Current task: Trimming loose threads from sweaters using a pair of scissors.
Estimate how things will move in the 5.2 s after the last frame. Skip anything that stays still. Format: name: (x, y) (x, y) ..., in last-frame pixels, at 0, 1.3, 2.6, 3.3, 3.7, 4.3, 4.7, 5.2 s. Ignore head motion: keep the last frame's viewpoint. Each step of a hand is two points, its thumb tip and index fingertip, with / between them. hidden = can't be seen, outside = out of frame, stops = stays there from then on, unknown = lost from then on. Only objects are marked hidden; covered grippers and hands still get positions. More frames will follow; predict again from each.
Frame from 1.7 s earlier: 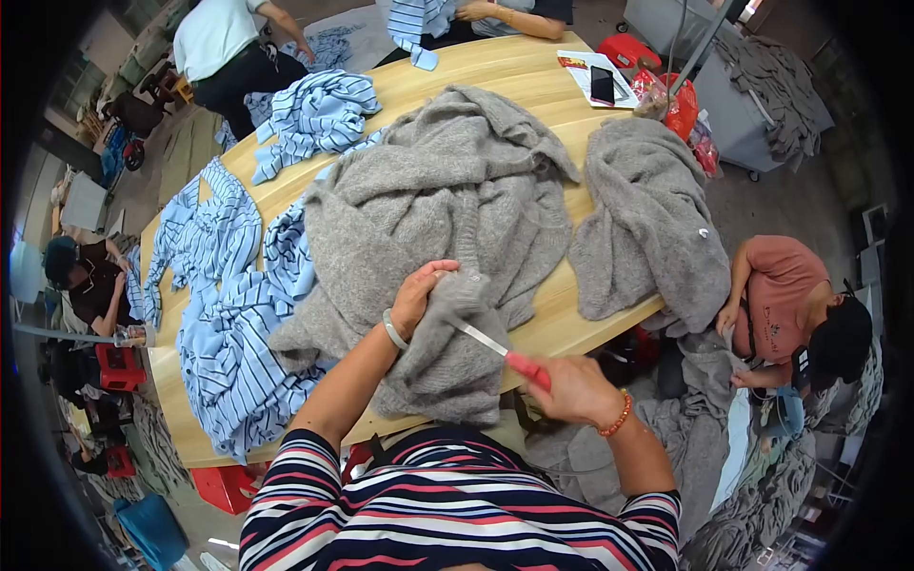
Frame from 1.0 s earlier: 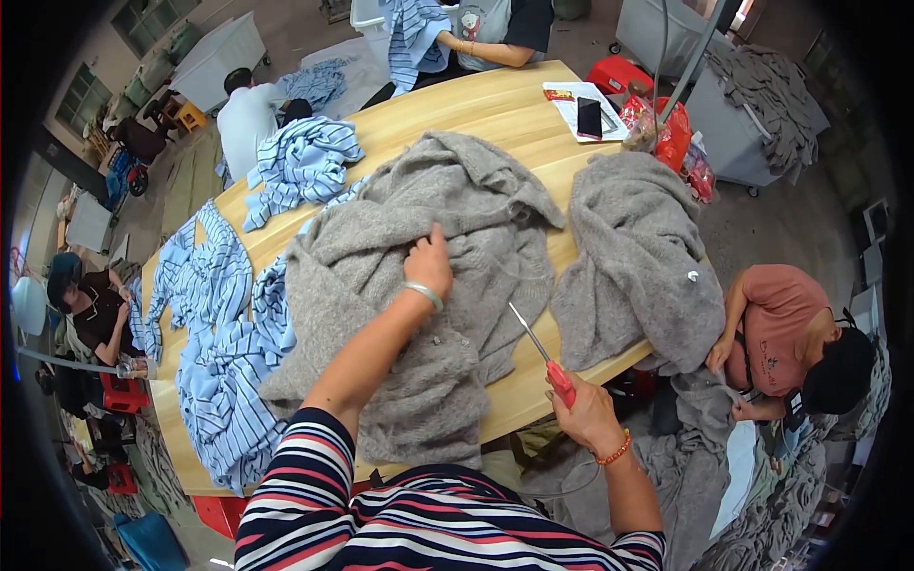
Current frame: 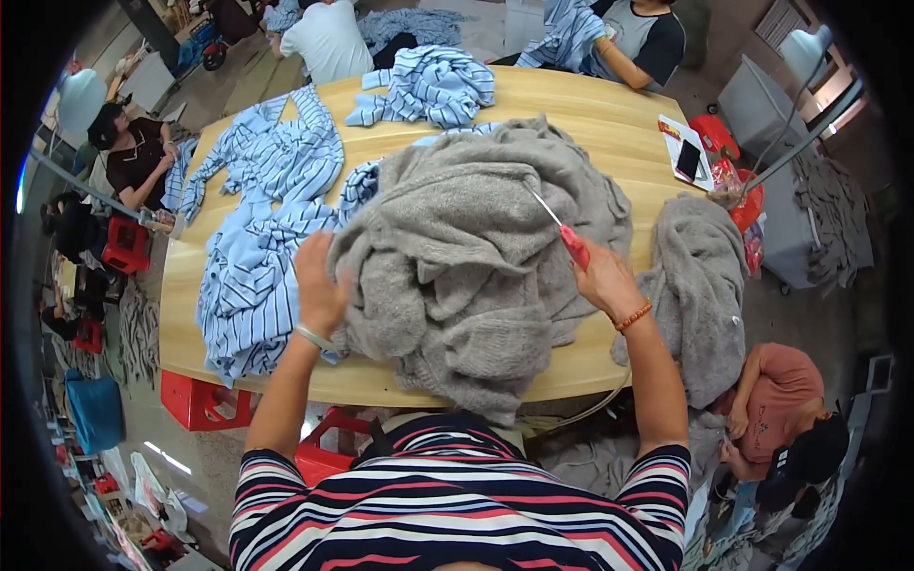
red-handled tool with long metal tip: (568, 237) (618, 272) (563, 395) (534, 428) (530, 415) (555, 397) (519, 402) (639, 354)
gray knit sweater: (450, 278) (475, 258) (476, 271) (473, 276) (467, 280) (443, 280) (460, 278) (380, 284)
left hand: (344, 266)/(333, 234) (542, 327)/(545, 290) (507, 278)/(515, 284) (486, 318)/(492, 318) (474, 313)/(485, 311) (464, 353)/(470, 349) (361, 320)/(358, 316) (194, 358)/(198, 300)
right hand: (574, 265)/(575, 241) (614, 294)/(617, 273) (562, 420)/(565, 398) (541, 450)/(540, 427) (536, 442)/(532, 419) (557, 419)/(557, 392) (532, 421)/(524, 398) (495, 350)/(496, 319)

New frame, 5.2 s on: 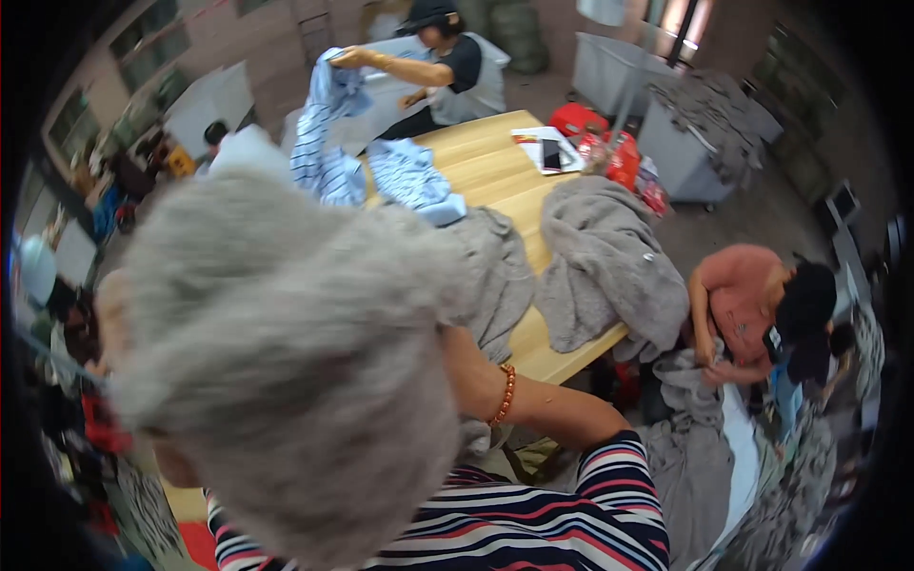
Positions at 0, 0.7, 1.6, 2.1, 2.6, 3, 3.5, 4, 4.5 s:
red-handled tool with long metal tip: (563, 333) (641, 233) (483, 305) (555, 237) (507, 329) (554, 242) (503, 243) (501, 350) (514, 307)
gray knit sweater: (293, 343) (625, 200) (597, 236) stops
gray knit sweater: hidden (447, 300) (389, 313) (382, 320) (426, 342) (403, 325) (406, 323) (403, 322) (403, 335)
left hand: (187, 369)/(186, 342) (573, 139)/(564, 129) (315, 350)/(314, 339) (375, 329)/(353, 301) (484, 423)/(470, 409) (410, 341)/(418, 330) (390, 347)/(388, 339) (462, 393)/(456, 397) (455, 420)/(449, 395)
right hand: (411, 374)/(401, 352) (642, 248)/(648, 235) (489, 327)/(483, 285) (540, 258)/(543, 262) (491, 359)/(503, 342) (529, 265)/(534, 251) (501, 262)/(504, 259) (503, 377)/(487, 347) (499, 326)/(494, 311)

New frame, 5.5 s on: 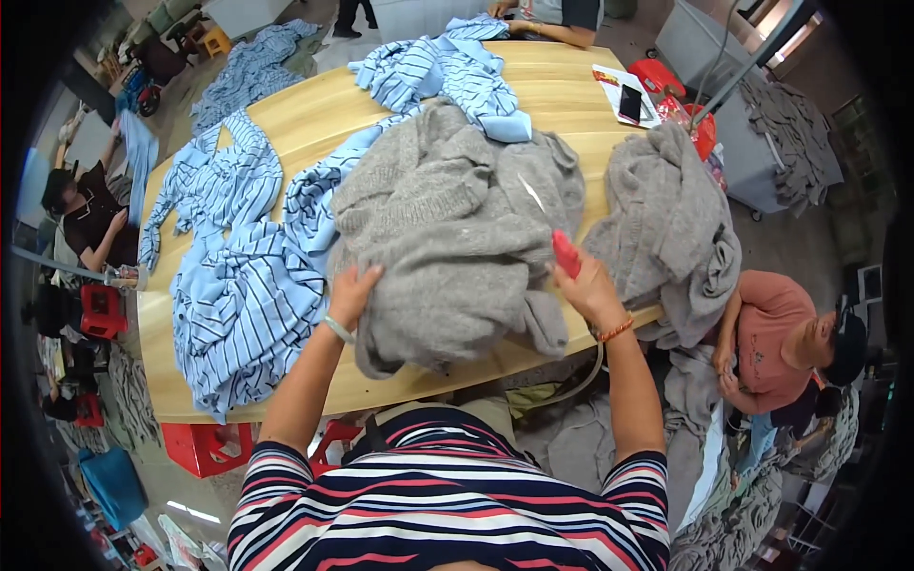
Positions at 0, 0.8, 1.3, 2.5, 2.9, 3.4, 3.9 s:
red-handled tool with long metal tip: (563, 246) (512, 310) (510, 292) (495, 325) (475, 357) (467, 384) (465, 383)
left hand: (375, 264)/(379, 259) (461, 291)/(461, 264) (459, 294)/(462, 271) (409, 287)/(404, 269) (402, 298)/(403, 302) (396, 309)/(404, 308) (391, 316)/(398, 314)
right hand: (557, 261)/(563, 244) (519, 331)/(523, 313) (510, 319)/(519, 306) (502, 345)/(504, 328) (489, 369)/(496, 356) (483, 394)/(489, 382) (483, 400)/(489, 390)

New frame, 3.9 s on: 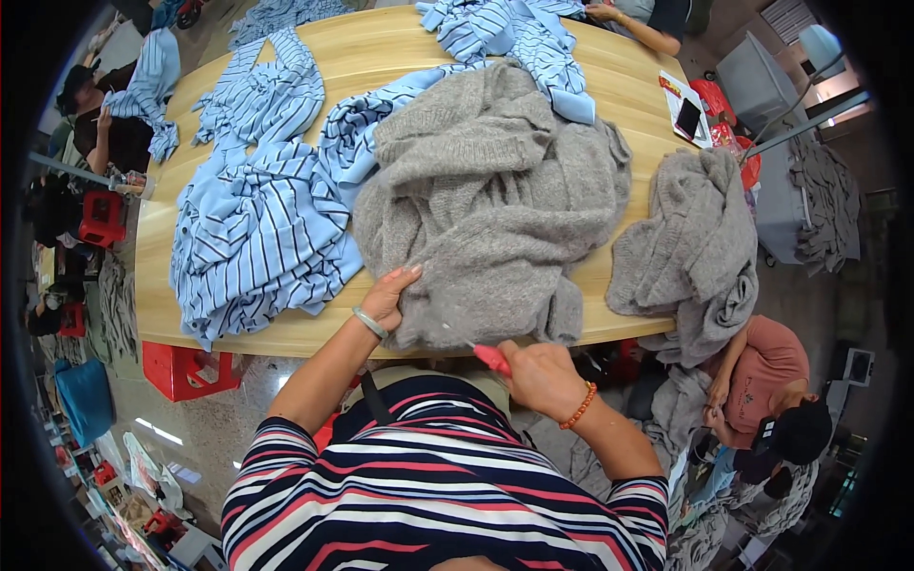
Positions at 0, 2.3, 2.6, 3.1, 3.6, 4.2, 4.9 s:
red-handled tool with long metal tip: (486, 354) (628, 271) (584, 304) (594, 316) (575, 329) (563, 372) (593, 330)
gray knit sweater: (483, 231) (502, 230) (504, 231) (501, 231) (494, 233) (503, 233) (491, 225)
left hand: (418, 269)/(425, 268) (492, 234)/(484, 206) (521, 210)/(517, 217) (507, 214)/(507, 211) (484, 313)/(470, 282) (494, 248)/(512, 250) (484, 128)/(472, 130)
right hand: (501, 375)/(508, 367) (622, 283)/(625, 260) (581, 329)/(586, 307) (587, 336)/(595, 316) (572, 347)/(578, 327) (570, 387)/(581, 376) (588, 345)/(597, 324)

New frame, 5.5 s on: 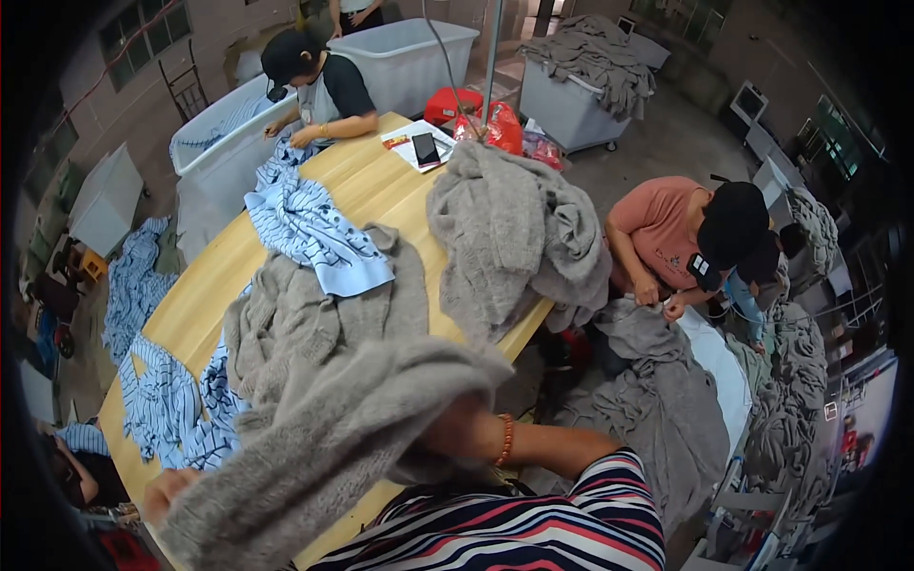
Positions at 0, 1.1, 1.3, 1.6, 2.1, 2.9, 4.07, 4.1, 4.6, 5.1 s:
red-handled tool with long metal tip: hidden (448, 300) (429, 319) (417, 348) (430, 358) (456, 410) (368, 415) (364, 412) (363, 416) (354, 408)
gray knit sweater: (336, 435) (506, 224) stops
gray knit sweater: (307, 321) (280, 363) (304, 405) (302, 408) (291, 394) (314, 381) (273, 412) stops
left hand: (186, 516)/(185, 512) (268, 416)/(263, 383) (285, 503)/(279, 483) (330, 506)/(288, 484) (385, 414)/(354, 393) (393, 398)/(385, 392) (270, 412)/(270, 410) (272, 410)/(271, 408) (312, 422)/(307, 414) (257, 412)/(264, 405)
right hand: (411, 430)/(396, 403) (457, 316)/(450, 299) (436, 335)/(425, 316) (424, 364)/(417, 348) (436, 375)/(432, 358) (473, 422)/(458, 403) (387, 424)/(362, 406) (381, 422)/(357, 404) (380, 422)/(358, 409) (370, 417)/(347, 401)

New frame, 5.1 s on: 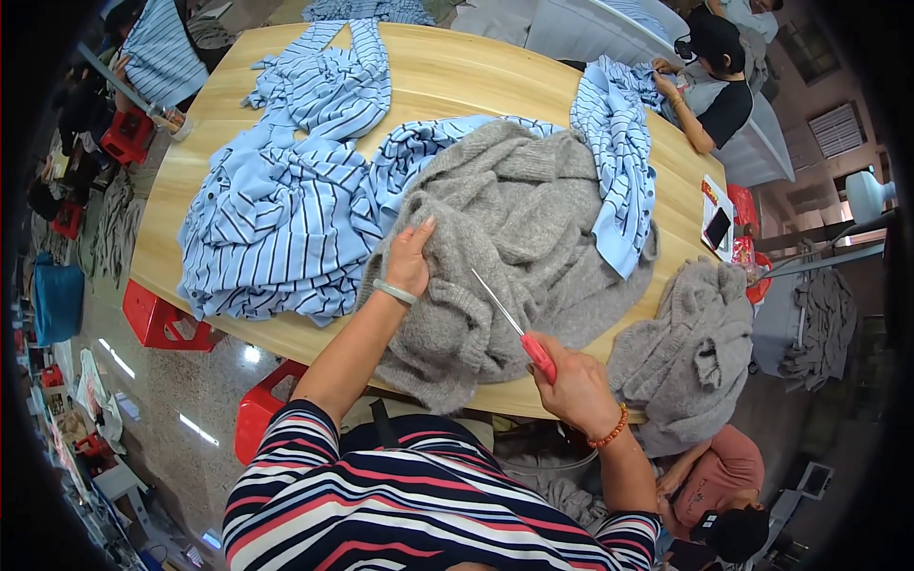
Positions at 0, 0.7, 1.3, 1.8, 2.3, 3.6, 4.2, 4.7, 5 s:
red-handled tool with long metal tip: (533, 347) (528, 315) (522, 331) (519, 354) (602, 358) (592, 329) (524, 332) (548, 370) (551, 372)
gray knit sweater: (471, 264) (469, 260) (466, 259) (467, 266) (478, 212) (460, 266) (430, 269) stops
left hand: (431, 218)/(440, 220) (444, 252)/(443, 270) (457, 279)/(462, 273) (447, 242)/(455, 236) (477, 73)/(453, 61) (472, 93)/(476, 91) (477, 263)/(472, 228) (489, 298)/(506, 261) (476, 292)/(490, 275)
right hand: (535, 369)/(535, 336) (531, 344)/(529, 314) (534, 352)/(528, 330) (534, 376)/(526, 351) (594, 375)/(599, 348) (576, 345)/(587, 313) (522, 352)/(530, 334) (544, 389)/(551, 374) (544, 391)/(553, 371)

